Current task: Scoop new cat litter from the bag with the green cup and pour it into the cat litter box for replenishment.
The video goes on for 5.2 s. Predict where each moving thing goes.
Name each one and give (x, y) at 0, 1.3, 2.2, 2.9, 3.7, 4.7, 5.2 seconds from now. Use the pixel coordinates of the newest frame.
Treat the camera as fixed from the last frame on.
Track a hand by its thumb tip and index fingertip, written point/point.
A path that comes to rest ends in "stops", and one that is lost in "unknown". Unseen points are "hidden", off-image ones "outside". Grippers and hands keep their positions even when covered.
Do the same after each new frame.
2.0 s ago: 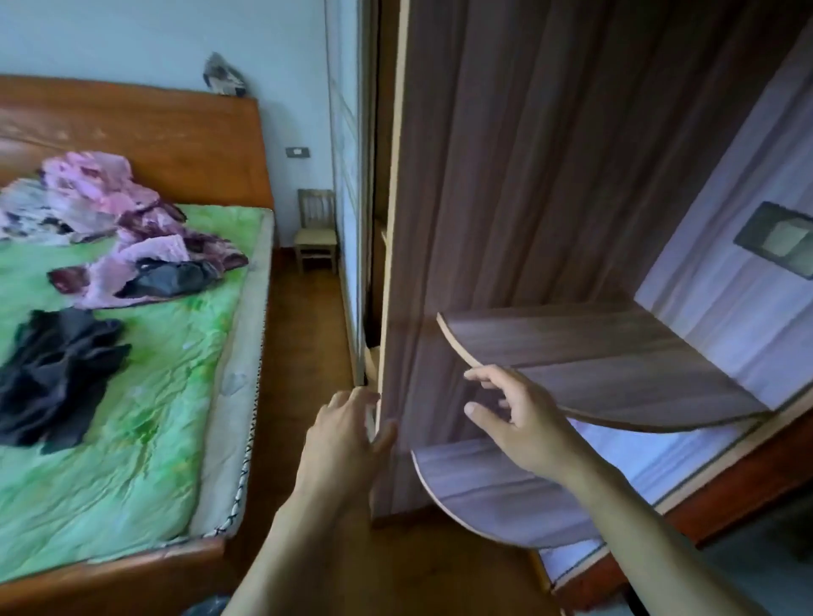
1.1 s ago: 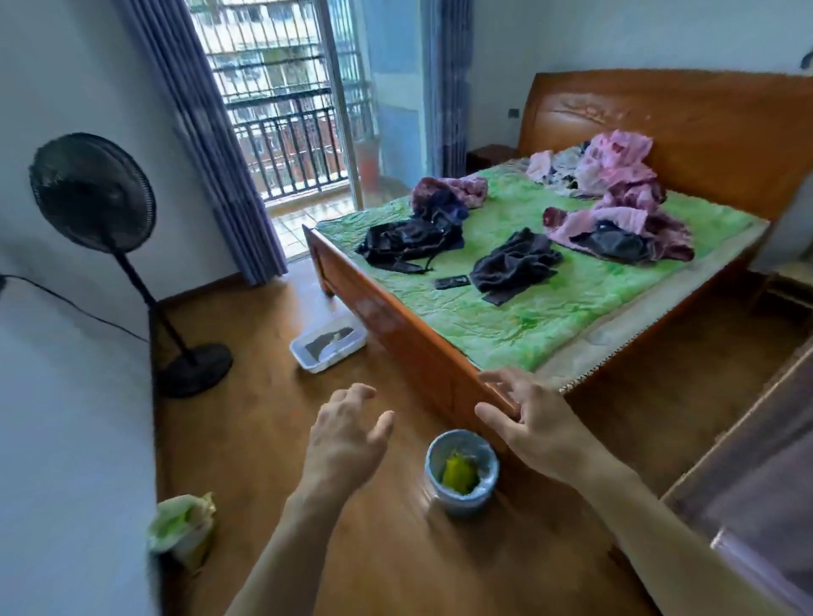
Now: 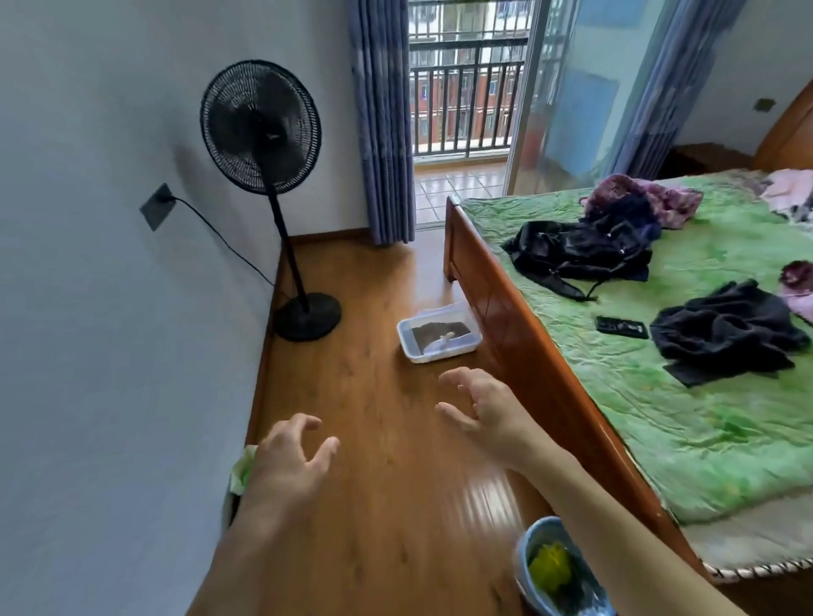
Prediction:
open yellow and white cat litter bag: (241, 472) (241, 472) (241, 472) (255, 469) (306, 383) (367, 323) (379, 338)
green plastic cup: (255, 469) (255, 469) (255, 469) (255, 469) (307, 381) (368, 322) (380, 336)
left hand: (337, 434)/(320, 416) (185, 338)/(179, 340) (225, 440)/(222, 447) (245, 490)/(248, 501) (286, 393)/(286, 402) (352, 324)/(349, 329) (367, 333)/(365, 338)
right hand: (436, 404)/(438, 377) (262, 305)/(260, 299) (254, 402)/(256, 399) (277, 451)/(279, 453) (329, 380)/(333, 385) (380, 331)/(383, 337) (384, 348)/(385, 352)

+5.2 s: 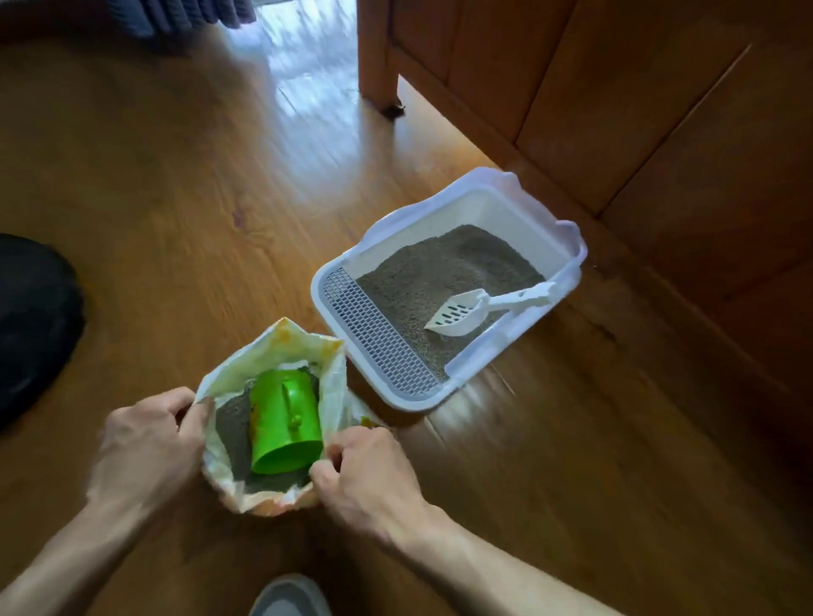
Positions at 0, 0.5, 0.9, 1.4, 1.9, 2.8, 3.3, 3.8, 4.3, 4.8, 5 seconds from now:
open yellow and white cat litter bag: (276, 419) (283, 426) (289, 430) (285, 429) (292, 444) (269, 461) (294, 460) stops
green plastic cup: (285, 420) (284, 422) (286, 425) (279, 421) (306, 421) (298, 426) (326, 406) stops
white slotted litter scoop: (483, 306) (483, 306) (483, 306) (483, 306) (483, 306) (483, 306) (483, 306) (483, 306) (465, 289) (438, 287) (400, 301)
left hand: (208, 399)/(204, 429) (217, 444)/(205, 428) (227, 425)/(223, 424) (215, 398)/(218, 402) (258, 411)/(243, 398) (233, 407)/(231, 413) (288, 411)/(277, 380) (377, 381)/(371, 364) (362, 398)/(356, 382) (356, 402)/(349, 388) (347, 403)/(343, 388)
right hand: (321, 463)/(335, 473) (333, 415)/(363, 381) (353, 405)/(360, 391) (363, 402)/(364, 399) (343, 394)/(366, 384) (335, 408)/(351, 407) (376, 368)/(374, 346) (503, 313)/(512, 284) (513, 306)/(514, 301) (493, 308)/(489, 326) (451, 330)/(438, 353)

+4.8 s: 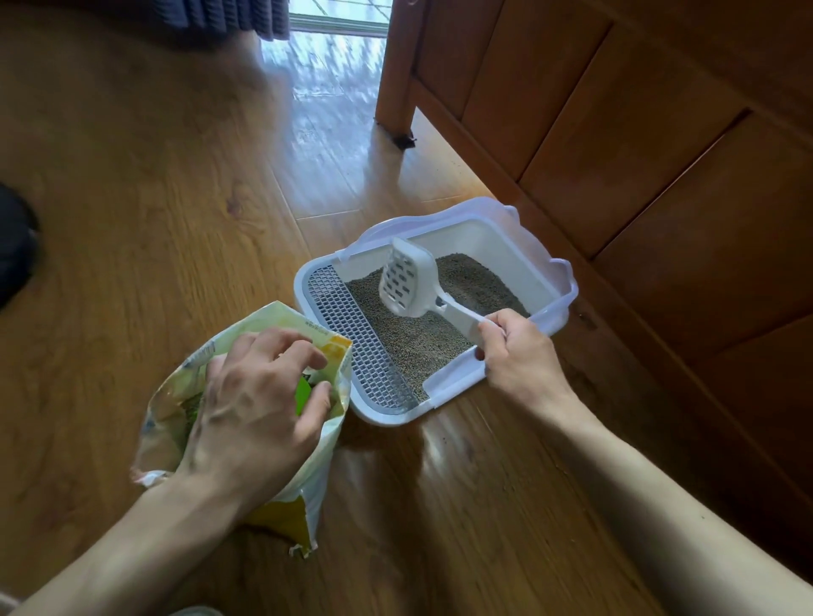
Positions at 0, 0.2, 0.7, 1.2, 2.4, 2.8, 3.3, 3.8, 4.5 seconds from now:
open yellow and white cat litter bag: (248, 429) (248, 429) (248, 429) (248, 429) (248, 429) (259, 425) (260, 426) (269, 426) (282, 431)
green plastic cup: (301, 396) (301, 396) (301, 396) (301, 396) (252, 394) (237, 401) (249, 423) (268, 402) (307, 372)
white slotted litter scoop: (429, 295) (387, 302) (344, 315) (337, 320) stops
left hand: (324, 390)/(319, 376) (314, 390)/(312, 374) (272, 397)/(268, 376) (233, 385)/(234, 366) (172, 428)/(160, 419) (174, 432)/(157, 424) (173, 430)/(156, 429) (175, 429)/(153, 435) (215, 418)/(200, 360)
right hand: (486, 318)/(479, 338) (439, 335)/(421, 358) (382, 373)/(384, 390) (341, 357)/(342, 337) (218, 427)/(225, 431) (193, 442)/(217, 449) (268, 411)/(297, 434) (311, 397)/(308, 424) (343, 373)/(340, 409)

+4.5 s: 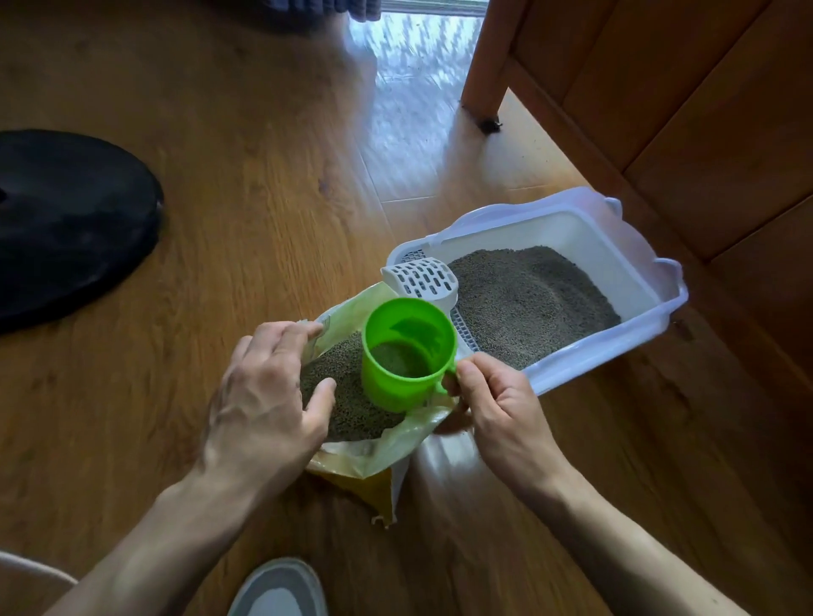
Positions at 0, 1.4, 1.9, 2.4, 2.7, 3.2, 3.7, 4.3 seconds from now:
green plastic cup: (408, 353) (554, 282) (577, 282) (559, 287) (512, 260) (373, 351) (343, 374) (355, 378)
left hand: (330, 388)/(319, 332) (390, 325)/(382, 301) (391, 328)/(382, 304) (389, 328)/(378, 304) (345, 336)/(357, 292) (308, 350)/(315, 332) stops
right hand: (455, 358)/(447, 393) (544, 277)/(568, 289) (551, 291)/(573, 296) (542, 304)/(564, 308) (522, 267)/(546, 286) (365, 386)/(399, 375) (328, 420)/(368, 429) (371, 373)/(388, 383)

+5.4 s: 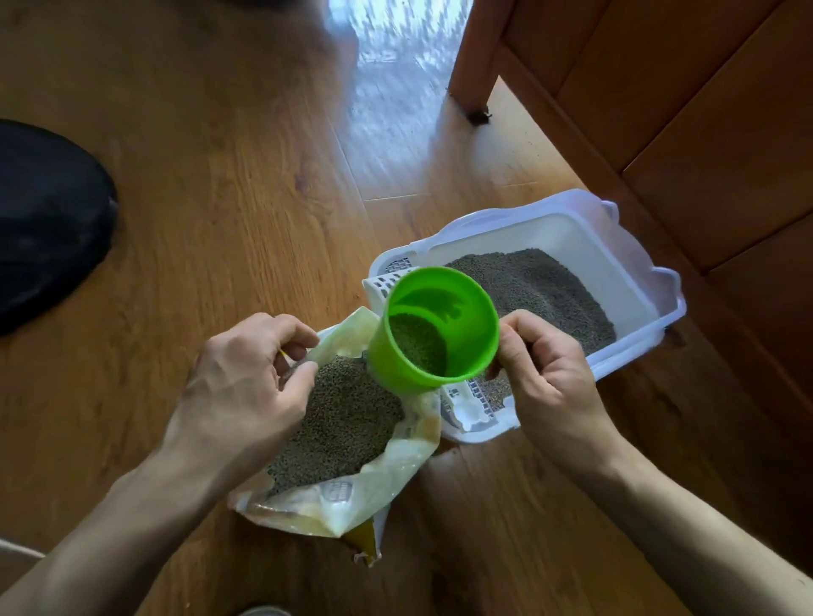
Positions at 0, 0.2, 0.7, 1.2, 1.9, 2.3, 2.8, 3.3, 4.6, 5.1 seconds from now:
green plastic cup: (432, 330) (498, 291) (534, 307) (548, 306) (556, 312) (508, 285) (351, 407) (310, 411) (402, 375) (449, 342)
left hand: (311, 365)/(320, 348) (328, 355)/(334, 339) (357, 344)/(361, 331) (354, 343)/(357, 332) (350, 347)/(354, 336) (337, 357)/(346, 338) (266, 387)/(285, 361) (270, 387)/(288, 366) (301, 378)/(312, 353) (310, 376)/(318, 355)
right hand: (498, 321)/(488, 357) (563, 297)/(542, 332) (542, 318)/(563, 325) (549, 333)/(571, 329) (554, 340)/(577, 338) (528, 302)/(549, 304) (352, 444)/(380, 431) (306, 452)/(310, 461) (454, 363)/(460, 388) (507, 339)/(501, 365)

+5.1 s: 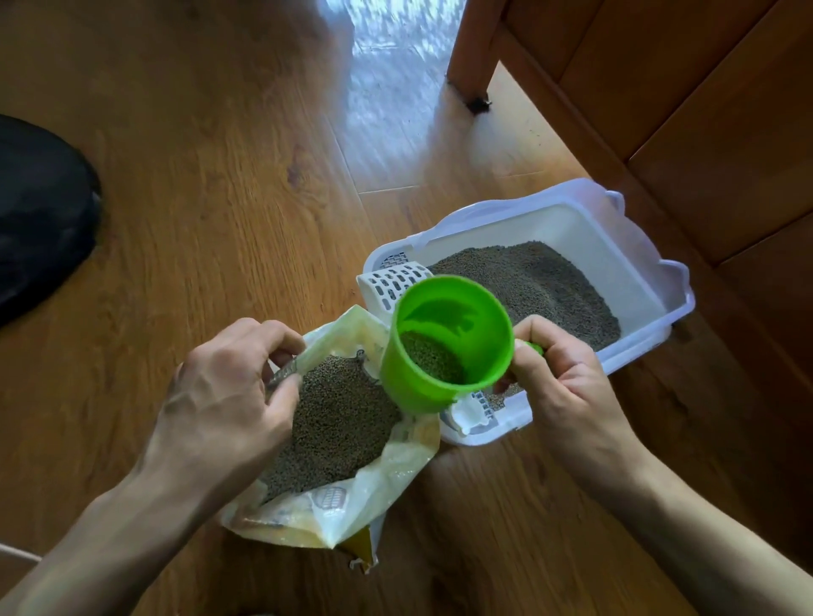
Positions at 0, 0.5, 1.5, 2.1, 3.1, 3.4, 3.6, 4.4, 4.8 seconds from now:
green plastic cup: (446, 344) (522, 308) (560, 313) (509, 314) (322, 408) (303, 427) (304, 439) (405, 320) (502, 278)
left hand: (299, 381)/(306, 358) (313, 378)/(322, 353) (316, 380)/(321, 357) (295, 390)/(303, 365) (264, 403)/(275, 379) (269, 396)/(276, 377) (274, 387)/(275, 373) (289, 373)/(290, 377) (328, 367)/(323, 357)
right hand: (507, 341)/(501, 368) (549, 312)/(563, 335) (551, 337)/(577, 339) (530, 314)/(554, 333) (309, 449)/(310, 460) (289, 452)/(305, 448) (335, 412)/(355, 431) (471, 311)/(455, 347) (555, 283)/(541, 315)

